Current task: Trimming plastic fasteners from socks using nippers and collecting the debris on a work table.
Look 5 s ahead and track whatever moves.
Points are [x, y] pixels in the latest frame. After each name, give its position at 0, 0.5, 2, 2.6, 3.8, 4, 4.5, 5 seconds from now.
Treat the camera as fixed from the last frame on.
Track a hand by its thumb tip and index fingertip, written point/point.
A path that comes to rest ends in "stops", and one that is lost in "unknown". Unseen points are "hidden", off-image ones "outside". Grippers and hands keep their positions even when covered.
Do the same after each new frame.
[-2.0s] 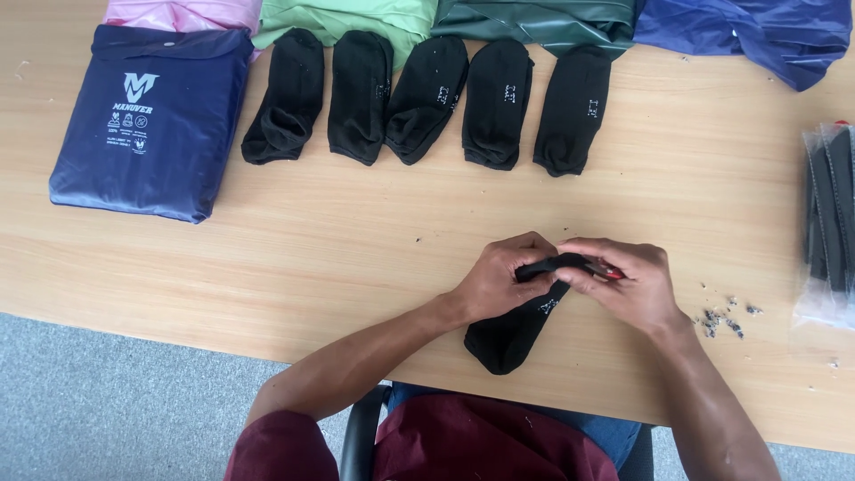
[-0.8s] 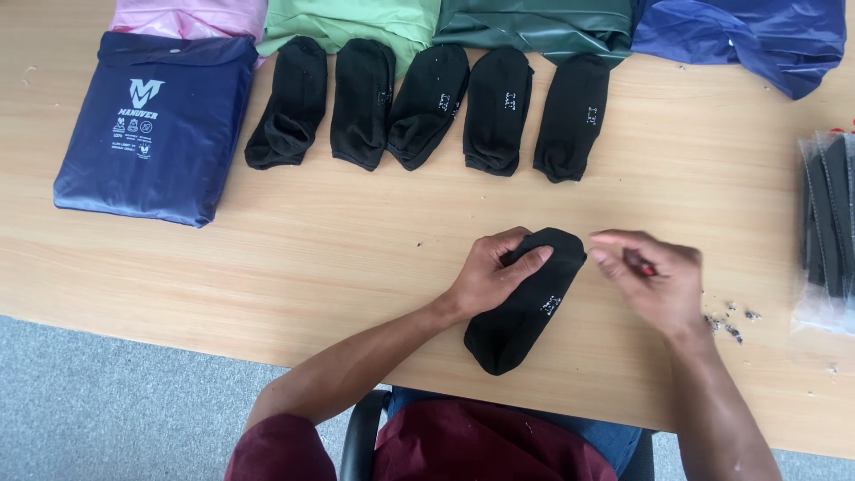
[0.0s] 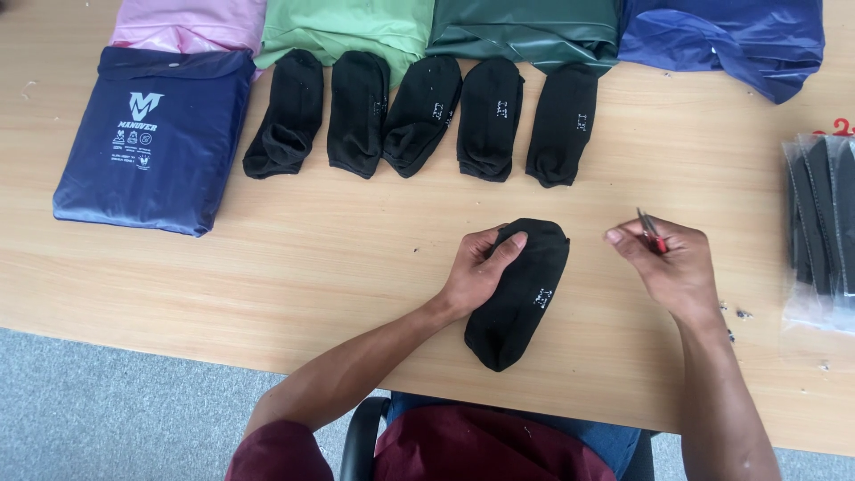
black ankle socks with white marking: [518, 294] [512, 276] [526, 251] stops
red-handled thread nippers: [652, 234] [652, 227] [608, 251] [591, 261] stops
left hand: [523, 236]/[496, 265] [499, 213]/[484, 248] [541, 262]/[548, 238] [528, 258]/[534, 227] [529, 261]/[538, 241] stops
right hand: [610, 234]/[611, 238] [616, 224]/[621, 241] [567, 254]/[564, 255] [574, 261]/[594, 250] stops

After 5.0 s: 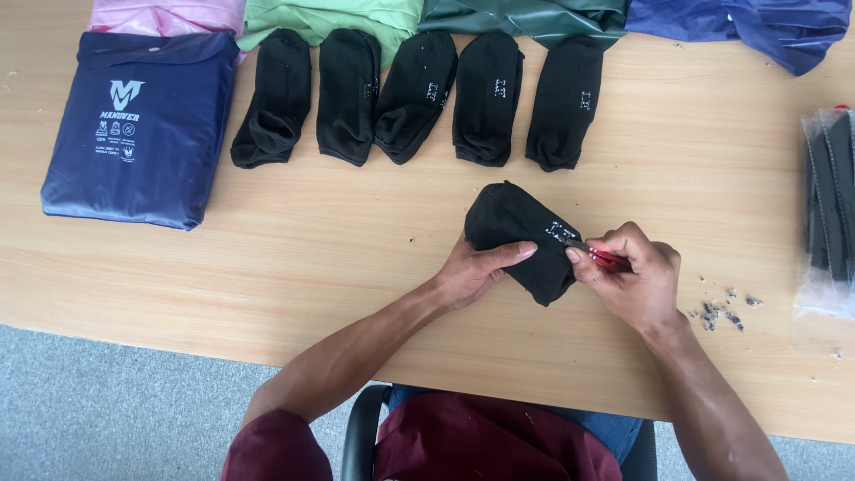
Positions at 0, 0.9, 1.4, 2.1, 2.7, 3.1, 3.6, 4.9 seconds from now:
left hand: [525, 250]/[535, 227] [533, 254]/[540, 234] [534, 249]/[535, 241] [540, 255]/[535, 241] [548, 260]/[538, 243] [535, 253]/[538, 236] [520, 243]/[532, 222] [527, 251]/[538, 230]

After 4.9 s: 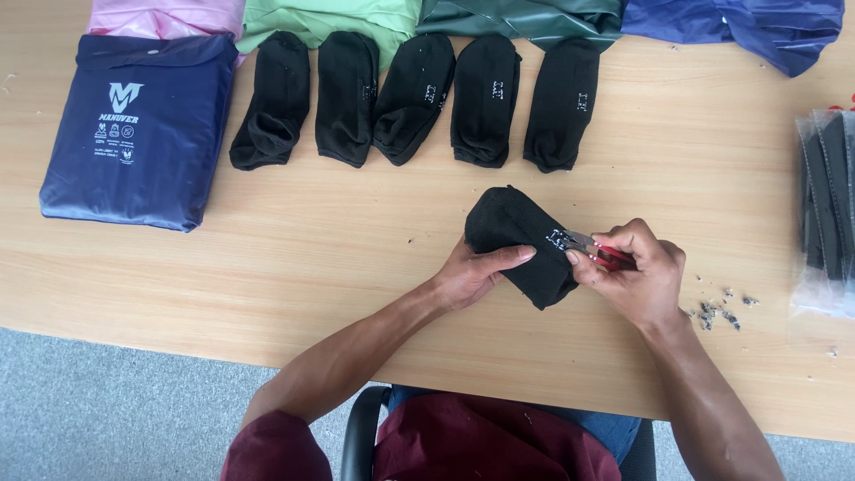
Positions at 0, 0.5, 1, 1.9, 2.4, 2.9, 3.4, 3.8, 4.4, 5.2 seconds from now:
left hand: [525, 251]/[537, 231] [524, 253]/[534, 231] [523, 249]/[534, 231] [532, 255]/[533, 240] [543, 256]/[532, 247] [544, 256]/[533, 247] [547, 257]/[532, 248] [550, 254]/[526, 250] [533, 253]/[534, 232] [538, 259]/[537, 234]

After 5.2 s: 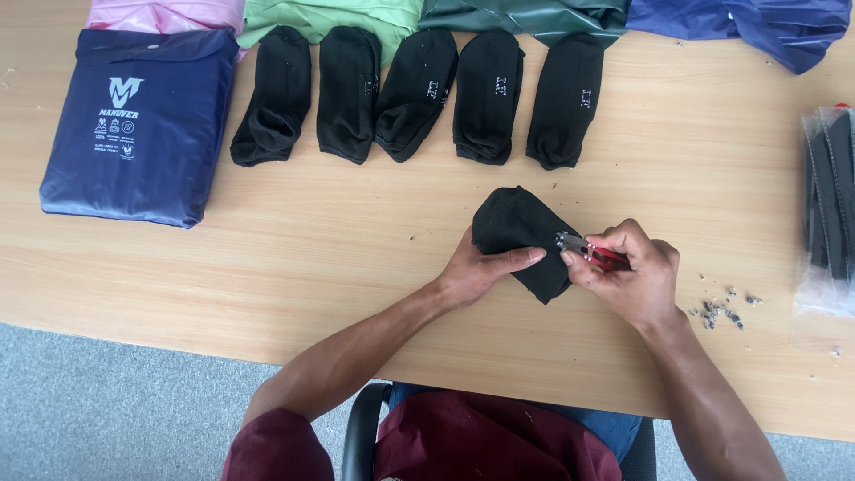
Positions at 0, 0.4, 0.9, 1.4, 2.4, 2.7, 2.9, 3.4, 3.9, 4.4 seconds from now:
black ankle socks with white marking: [524, 239] [525, 237] [524, 238] [527, 240] [514, 239] [500, 234] [494, 238] [487, 235] [488, 237] [501, 243]
red-handled thread nippers: [593, 250] [595, 256] [596, 252] [619, 249] [670, 208] [652, 219] [620, 231] [648, 204] [688, 198] [710, 201]
left hand: [541, 257]/[540, 231] [534, 250]/[536, 228] [529, 245]/[537, 226] [528, 247]/[538, 220] [512, 222]/[523, 203] [500, 212]/[512, 203] [498, 209]/[501, 208] [488, 205]/[500, 210] [486, 210]/[505, 214] [503, 224]/[518, 207]
right hand: [572, 248]/[595, 243] [574, 250]/[594, 248] [563, 260]/[588, 232] [577, 241]/[577, 234] [654, 197]/[644, 209] [630, 205]/[623, 207] [588, 232]/[590, 226] [645, 210]/[652, 210] [692, 216]/[688, 216] [712, 220]/[709, 229]

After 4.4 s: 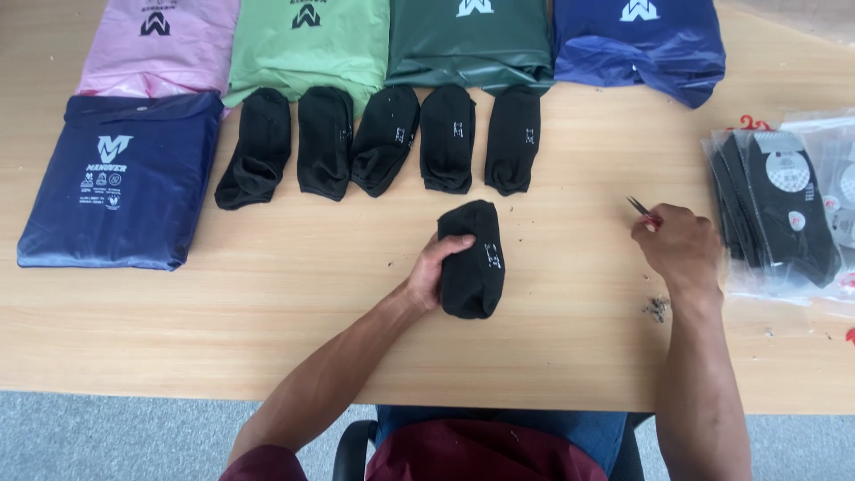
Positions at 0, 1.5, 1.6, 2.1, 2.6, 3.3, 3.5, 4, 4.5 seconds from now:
black ankle socks with white marking: [472, 259] [483, 247] [478, 247] [487, 254] [481, 244] [466, 245] [473, 248] [488, 253] [485, 248]
red-handled thread nippers: [643, 212] [583, 247] [584, 242] [558, 267] [599, 248] [617, 224] [622, 209] [558, 259] [556, 257]
left hand: [471, 240]/[484, 227] [494, 248]/[496, 239] [490, 246]/[492, 238] [505, 261]/[504, 263] [487, 240]/[494, 236] [455, 220]/[463, 227] [459, 228]/[468, 221] [493, 237]/[500, 244] [478, 244]/[490, 235]
right hand: [647, 228]/[647, 237] [553, 234]/[555, 248] [555, 232]/[555, 223] [521, 261]/[522, 243] [563, 229]/[559, 233] [611, 227]/[621, 246] [621, 220]/[624, 203] [515, 260]/[517, 240] [523, 253]/[528, 235]

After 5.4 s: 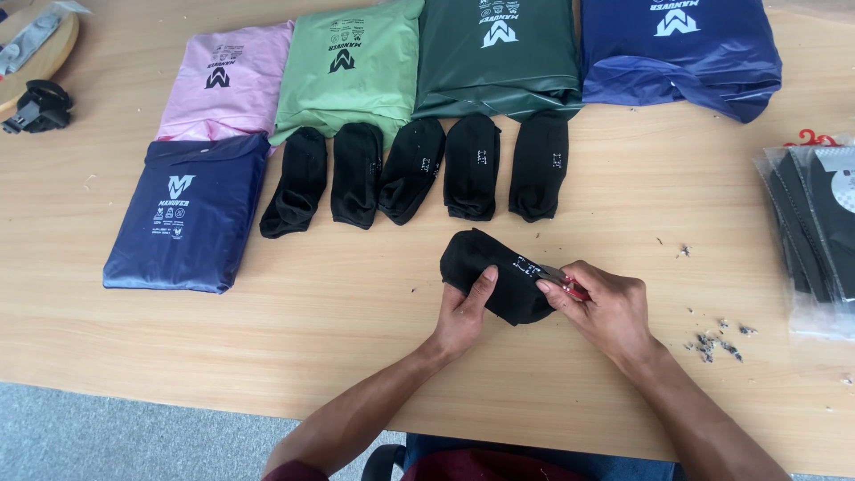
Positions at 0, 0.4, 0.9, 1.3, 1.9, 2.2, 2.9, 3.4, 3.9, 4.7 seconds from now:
red-handled thread nippers: [566, 283] [565, 283] [567, 284] [565, 284] [573, 282] [574, 291] [598, 280] [578, 281] [567, 294] [582, 289]
left hand: [491, 271]/[505, 257] [511, 273]/[517, 275] [512, 269]/[517, 281] [511, 269]/[515, 280] [507, 272]/[516, 273] [517, 270]/[520, 284] [512, 269]/[519, 269] [516, 282]/[517, 263] [527, 293]/[526, 264] [521, 286]/[524, 272]
right hand: [547, 278]/[566, 287] [549, 279]/[563, 285] [546, 281]/[563, 285] [547, 280]/[561, 290] [553, 281]/[565, 282] [549, 287]/[554, 268] [575, 269]/[572, 273] [560, 278]/[549, 259] [547, 289]/[541, 273] [561, 283]/[561, 274]

